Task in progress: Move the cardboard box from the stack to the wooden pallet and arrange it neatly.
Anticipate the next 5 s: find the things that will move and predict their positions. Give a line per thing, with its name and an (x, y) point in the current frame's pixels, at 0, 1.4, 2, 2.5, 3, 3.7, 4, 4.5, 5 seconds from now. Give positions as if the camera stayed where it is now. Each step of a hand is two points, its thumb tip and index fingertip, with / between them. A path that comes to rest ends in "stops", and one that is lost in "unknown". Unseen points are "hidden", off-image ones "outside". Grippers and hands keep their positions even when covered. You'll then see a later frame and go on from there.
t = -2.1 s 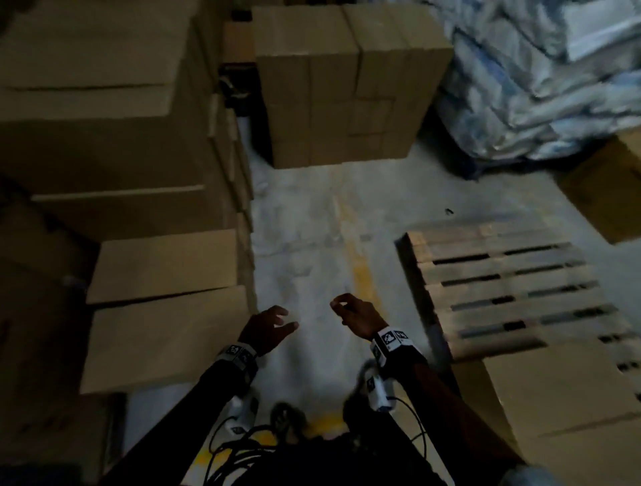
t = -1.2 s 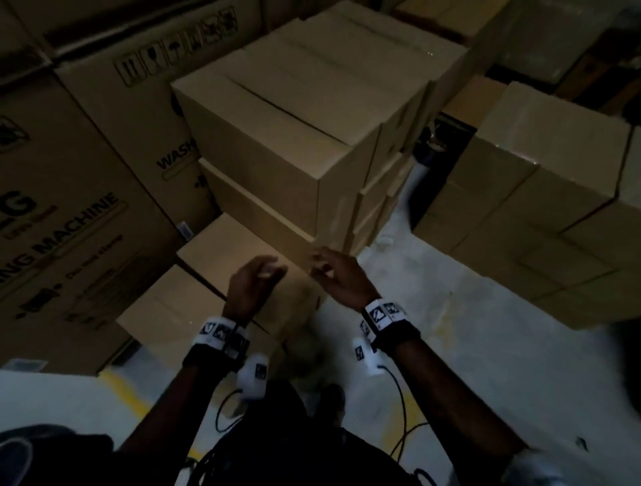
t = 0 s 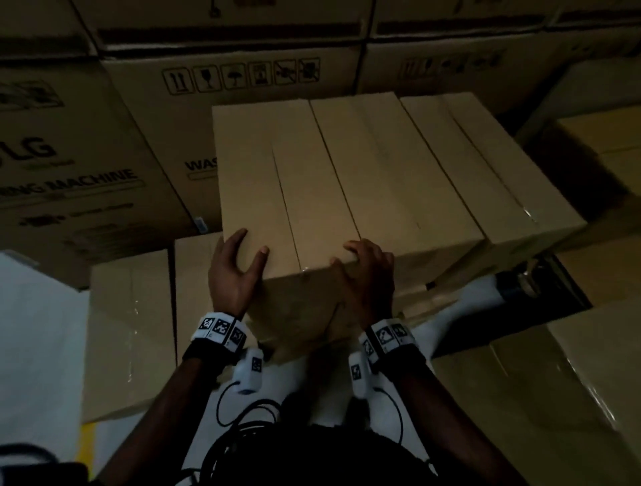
taped brown cardboard box: (285, 195) (274, 192) (196, 198) (22, 283) outside outside hidden hidden hidden
left hand: (264, 248)/(245, 230) (274, 226)/(230, 207) (259, 269)/(167, 254) (68, 385)/outside outside unknown
right hand: (334, 259)/(346, 247) (306, 233)/(330, 202) (288, 244)/(296, 185) (102, 342)/(101, 255) outside outside unknown

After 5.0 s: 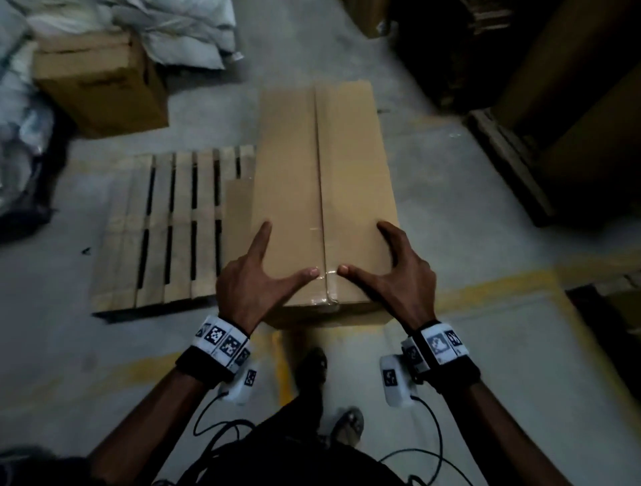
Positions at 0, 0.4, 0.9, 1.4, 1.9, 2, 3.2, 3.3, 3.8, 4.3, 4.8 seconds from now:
taped brown cardboard box: (322, 198) (140, 207) (65, 201) (156, 212) (178, 220) (179, 221) (186, 231) (187, 233) stops
left hand: (317, 266)/(265, 218) (147, 270)/(101, 238) (69, 254)/(36, 237) (156, 253)/(137, 241) (176, 259)/(160, 246) (177, 259)/(161, 246) (182, 296)/(173, 262) (181, 298)/(173, 262) (179, 294)/(171, 261) stops
right hand: (340, 266)/(380, 222) (166, 265)/(208, 215) (89, 254)/(132, 219) (171, 255)/(201, 231) (192, 264)/(217, 242) (193, 264)/(217, 243) (229, 289)/(224, 261) (231, 289)/(224, 261) (232, 285)/(225, 260) stops

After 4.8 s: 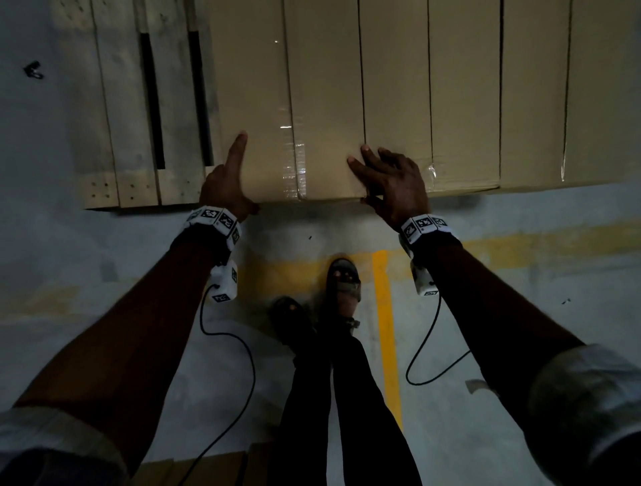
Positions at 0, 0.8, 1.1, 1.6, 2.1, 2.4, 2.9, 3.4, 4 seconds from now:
taped brown cardboard box: (289, 85) (283, 51) stops
left hand: (260, 211)/(237, 133) (263, 211)/(231, 145) (295, 354)/(253, 288) unknown
right hand: (367, 203)/(356, 156) (353, 214)/(353, 157) (255, 327)/(268, 243) unknown

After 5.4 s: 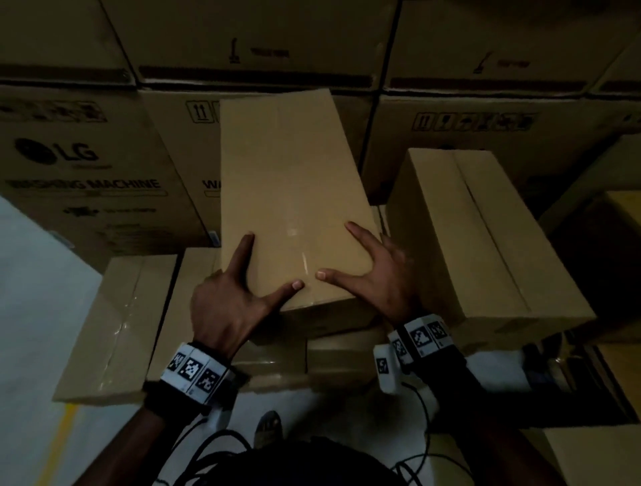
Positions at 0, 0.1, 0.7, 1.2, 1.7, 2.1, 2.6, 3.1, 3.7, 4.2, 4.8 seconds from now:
taped brown cardboard box: (292, 205) (278, 197) (101, 264) outside hidden hidden hidden outside outside outside outside
left hand: (296, 279)/(246, 228) (296, 285)/(237, 234) (167, 379)/(47, 373) outside unknown
right hand: (318, 270)/(353, 216) (318, 272)/(347, 215) (182, 352)/(185, 265) outside unknown

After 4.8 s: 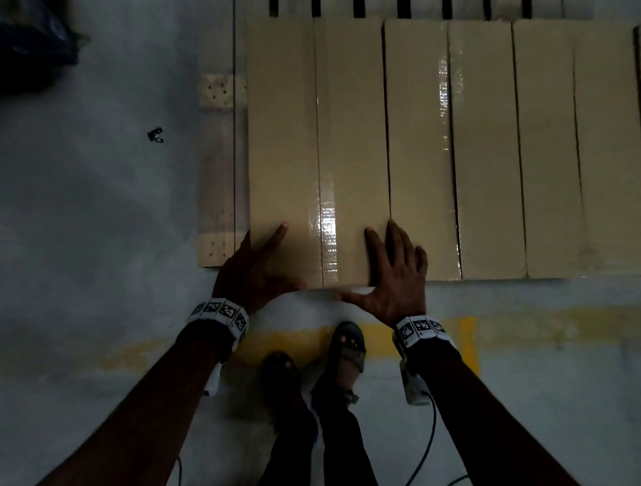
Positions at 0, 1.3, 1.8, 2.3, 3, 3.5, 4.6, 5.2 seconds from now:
taped brown cardboard box: (319, 152) (321, 159) (320, 154) (323, 174) stops
left hand: (305, 284)/(283, 221) (272, 288)/(286, 224) (272, 294)/(287, 226) (330, 365)/(306, 273) unknown
right hand: (338, 291)/(373, 231) (366, 293)/(379, 232) (395, 288)/(381, 232) (483, 332)/(485, 256) unknown

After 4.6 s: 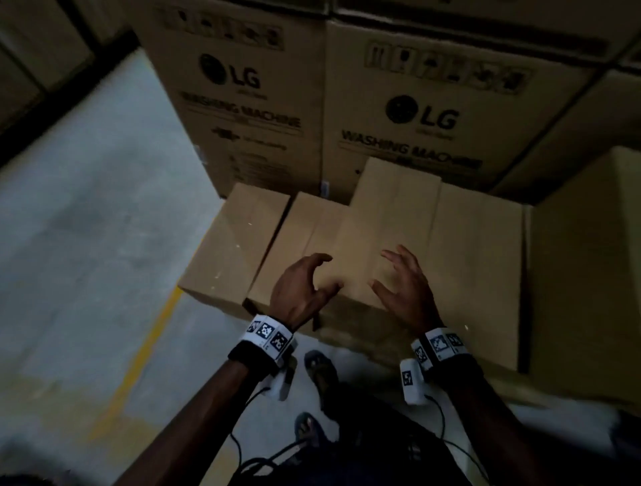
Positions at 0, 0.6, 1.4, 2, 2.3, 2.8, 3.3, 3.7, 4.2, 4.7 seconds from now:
taped brown cardboard box: (386, 235) (391, 234) (379, 226) (377, 221) (379, 218) (367, 183) (312, 165) (167, 180) outside outside
left hand: (342, 283)/(330, 256) (357, 312)/(352, 275) (335, 302)/(329, 273) (354, 270)/(343, 238) (360, 268)/(344, 234) (355, 240)/(326, 200) (322, 251)/(269, 207) (230, 273)/(142, 250) outside outside
right hand: (372, 282)/(381, 253) (396, 314)/(408, 292) (369, 293)/(395, 277) (367, 275)/(400, 257) (372, 267)/(405, 251) (367, 237)/(403, 211) (337, 240)/(362, 189) (241, 253)/(246, 184) outside outside

